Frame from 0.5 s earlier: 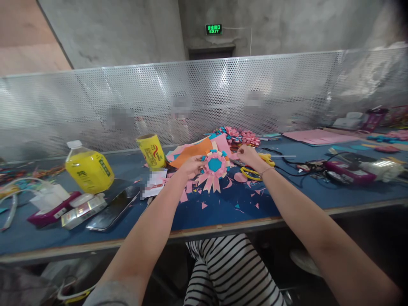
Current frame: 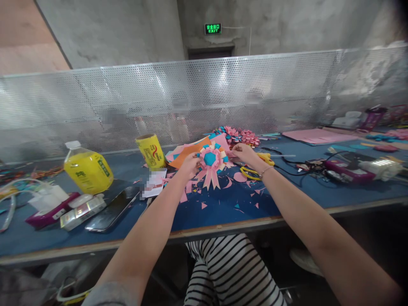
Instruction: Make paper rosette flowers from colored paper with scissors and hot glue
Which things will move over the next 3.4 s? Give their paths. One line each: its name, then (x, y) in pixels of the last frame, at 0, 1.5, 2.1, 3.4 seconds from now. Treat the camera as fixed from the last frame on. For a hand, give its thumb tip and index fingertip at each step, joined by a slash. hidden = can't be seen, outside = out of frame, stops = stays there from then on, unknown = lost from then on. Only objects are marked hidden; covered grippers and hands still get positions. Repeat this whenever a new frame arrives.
pink and blue paper rosette: (211, 161) (213, 161) (213, 159) (209, 152)
right hand: (231, 154)/(233, 152) (228, 154)/(227, 151) (227, 156)/(224, 149) (221, 159)/(222, 150)

